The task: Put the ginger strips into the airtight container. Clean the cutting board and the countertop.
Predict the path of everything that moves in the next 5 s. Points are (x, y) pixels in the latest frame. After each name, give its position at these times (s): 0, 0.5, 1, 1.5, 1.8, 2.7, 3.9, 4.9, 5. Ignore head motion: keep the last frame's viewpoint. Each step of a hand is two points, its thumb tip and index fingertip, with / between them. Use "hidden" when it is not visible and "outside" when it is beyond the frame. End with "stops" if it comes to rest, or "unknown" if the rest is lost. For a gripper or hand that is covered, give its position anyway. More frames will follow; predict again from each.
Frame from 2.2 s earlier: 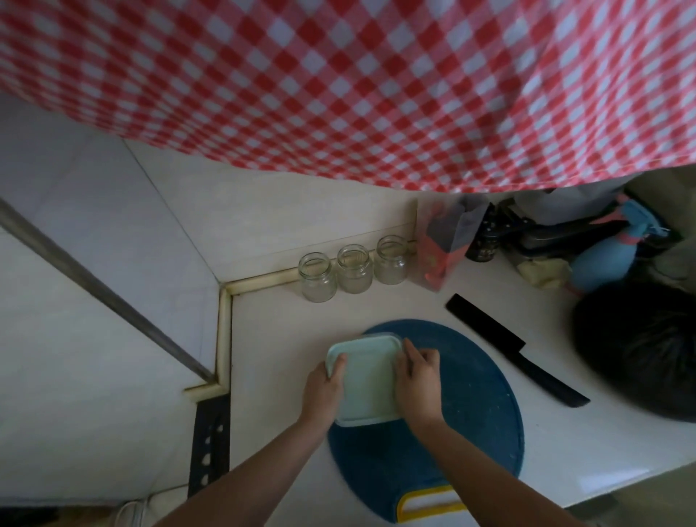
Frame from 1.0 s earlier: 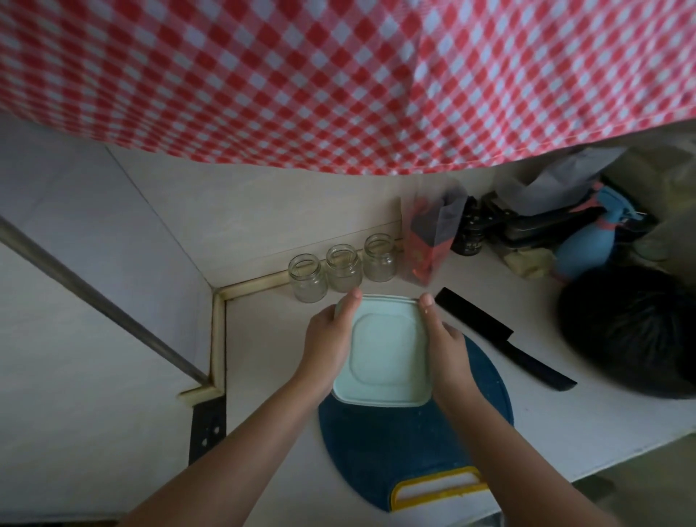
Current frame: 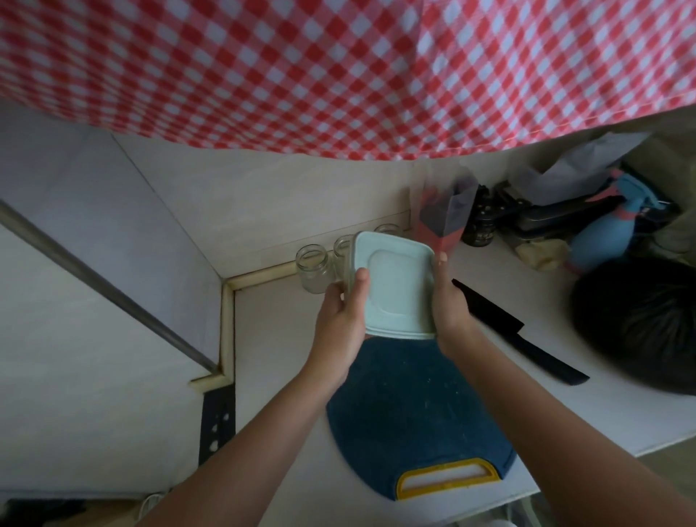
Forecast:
square container with pale green lid: (396, 286) (364, 294) (275, 311) (256, 292) stops
round blue cutting board with yellow handle: (419, 409) (419, 409) (419, 409) (419, 409) (419, 409) (566, 493) outside outside outside
left hand: (370, 262)/(366, 277) (361, 311)/(352, 301) (261, 314)/(264, 322) (239, 297)/(241, 300) (317, 342)/(308, 356) (441, 353)/(440, 345) (687, 453)/outside outside outside
right hand: (439, 254)/(420, 273) (408, 259)/(387, 291) (409, 345)/(423, 332) (441, 376)/(452, 356) (495, 381)/(523, 386) outside/(678, 447) outside outside outside

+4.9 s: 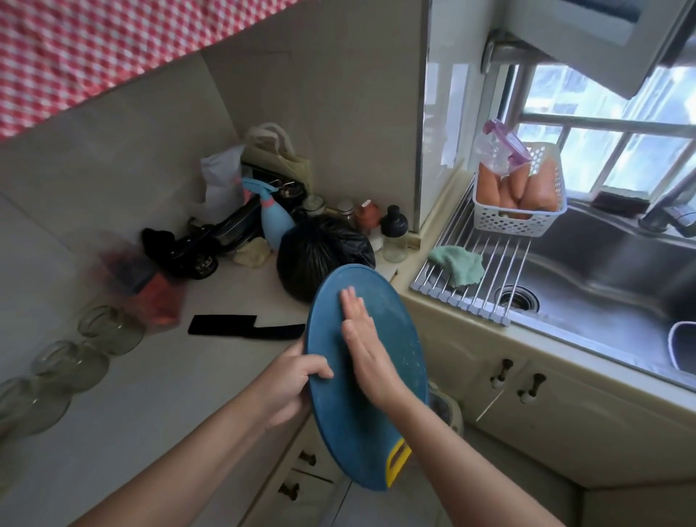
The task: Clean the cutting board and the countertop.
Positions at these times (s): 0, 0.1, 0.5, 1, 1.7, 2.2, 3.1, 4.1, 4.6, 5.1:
round blue cutting board with yellow handle: (364, 375) (360, 375) (354, 362) (354, 353) (366, 354) (365, 367) (350, 371) (263, 398) (139, 392) (122, 386)
left hand: (331, 376)/(353, 331) (327, 376)/(348, 339) (316, 368)/(336, 328) (317, 357)/(337, 320) (322, 359)/(338, 322) (316, 368)/(333, 328) (293, 377)/(308, 343) (138, 396)/(184, 377) (32, 415)/(65, 397) (5, 412)/(43, 392)
right hand: (344, 321)/(343, 290) (382, 319)/(385, 301) (337, 361)/(324, 326) (399, 334)/(403, 310) (369, 384)/(364, 345) (370, 384)/(359, 342) (453, 376)/(442, 365) (365, 312)/(376, 317) (252, 258)/(252, 249) (249, 269)/(252, 259)

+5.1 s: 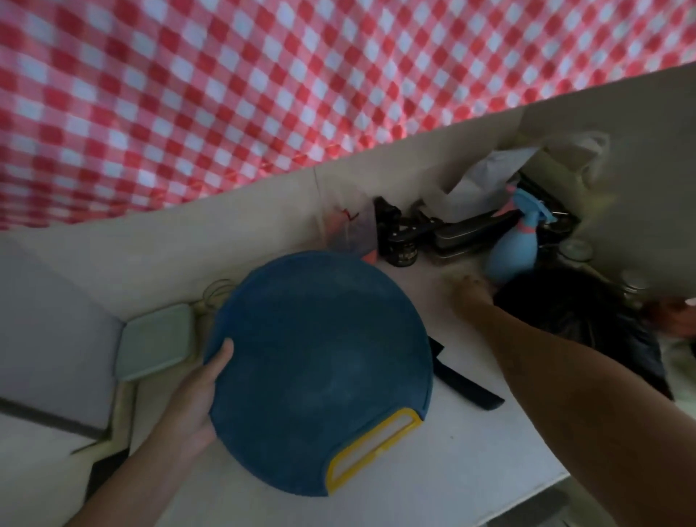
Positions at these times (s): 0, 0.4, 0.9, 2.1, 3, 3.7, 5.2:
round blue cutting board with yellow handle: (320, 369) (360, 398) outside outside outside outside outside
small pale yellow rag: (462, 277) (453, 252) (434, 405) (687, 513) outside (584, 512) outside
left hand: (233, 338)/(262, 334) (252, 344)/(284, 339) (447, 455)/(474, 452) outside/(666, 518) outside (555, 483)/(585, 503) (546, 460)/(585, 466)
right hand: (457, 290)/(461, 278) (481, 243)/(470, 244) (457, 431)/(463, 448) outside outside outside outside

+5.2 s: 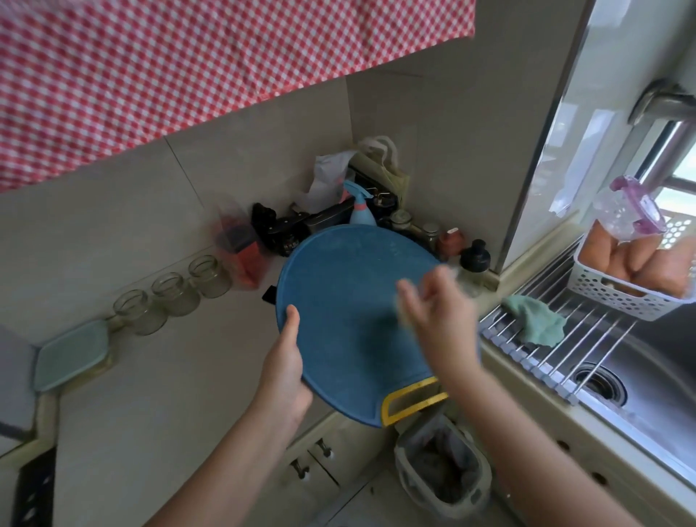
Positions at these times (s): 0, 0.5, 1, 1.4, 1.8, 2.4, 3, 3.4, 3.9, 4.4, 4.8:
round blue cutting board with yellow handle: (370, 324) (377, 301) (384, 312) (374, 322) (385, 304) (387, 318) (408, 350) (390, 348) (411, 362) (382, 349) (265, 333)
small pale yellow rag: (405, 313) (427, 307) (374, 331) (398, 327) (400, 334) (426, 351) (497, 360) (502, 369) (417, 343) (412, 326) (408, 315)
left hand: (297, 301)/(327, 304) (302, 295)/(333, 294) (311, 296)/(347, 321) (309, 308)/(337, 309) (305, 295)/(334, 297) (312, 292)/(338, 303) (339, 314)/(365, 326) (319, 312)/(345, 324) (354, 315)/(369, 344) (303, 314)/(325, 324) (181, 320)/(209, 314)
right hand: (400, 283)/(423, 301) (396, 303)/(407, 326) (329, 325)/(346, 354) (405, 290)/(410, 312) (359, 331)/(373, 360) (449, 318)/(453, 353) (515, 341)/(515, 368) (534, 333)/(514, 379) (427, 328)/(423, 330) (508, 370)/(499, 362) (400, 280)/(392, 296)

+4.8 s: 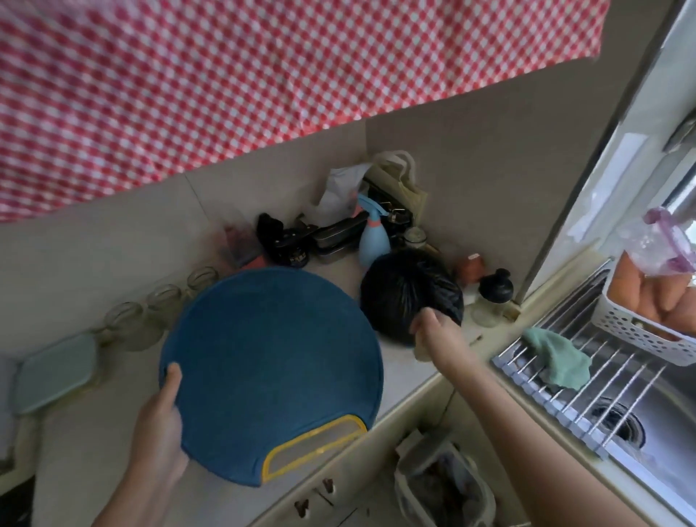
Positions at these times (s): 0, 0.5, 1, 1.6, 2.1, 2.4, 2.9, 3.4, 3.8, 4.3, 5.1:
round blue cutting board with yellow handle: (272, 373) (260, 348) (317, 339) (322, 370) (174, 427) (95, 458) (28, 466) (32, 450) (43, 436) (44, 389) (29, 353)
small pale yellow rag: (422, 346) (347, 267) hidden hidden (345, 272) stops
green cleaning cloth: (559, 358) (559, 358) (559, 358) (535, 350) (435, 378) (356, 358) (335, 370) (239, 486) (317, 406) (248, 350) (167, 345)
left hand: (179, 358)/(211, 350) (183, 328)/(203, 326) (237, 312)/(262, 309) (227, 356)/(262, 352) (34, 502)/(79, 466) outside outside outside outside outside outside
right hand: (421, 315)/(410, 331) (343, 254)/(346, 246) (445, 254)/(450, 270) (559, 367)/(560, 363) (442, 364)/(441, 369) (348, 379)/(354, 365) (310, 391)/(324, 361) (261, 515)/(217, 505) (319, 408)/(324, 381) (255, 352)/(254, 330) (154, 374)/(153, 355)

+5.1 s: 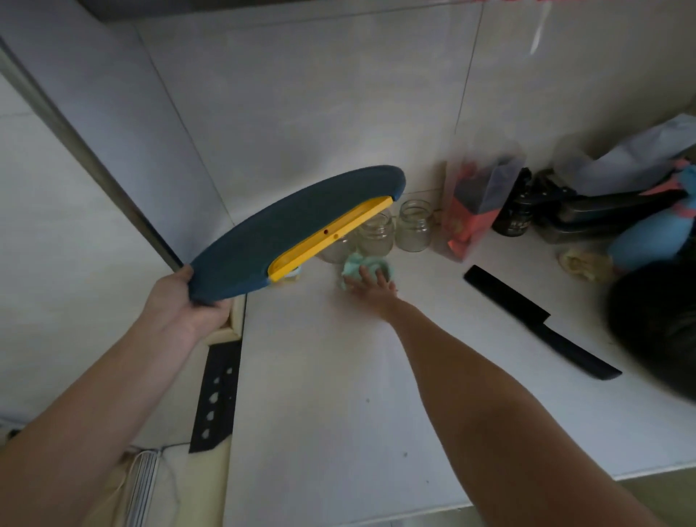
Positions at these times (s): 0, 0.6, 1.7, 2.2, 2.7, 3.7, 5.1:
round blue cutting board with yellow handle: (296, 233) (294, 226) (294, 253) (295, 278) (313, 307) (376, 369) (405, 369)
green cleaning cloth: (364, 269) (348, 421) (308, 460) (436, 420) (413, 436) (691, 499) (666, 403)
left hand: (207, 263)/(215, 256) (203, 271)/(207, 263) (196, 293)/(203, 288) (199, 312)/(210, 303) (213, 325)/(235, 308) (316, 366)/(305, 366) (500, 353)/(537, 343)
right hand: (350, 294)/(348, 274) (373, 455)/(364, 446) (328, 524)/(320, 488) (431, 452)/(428, 441) (377, 460)/(375, 410) (693, 511)/(692, 463) (682, 370)/(659, 369)

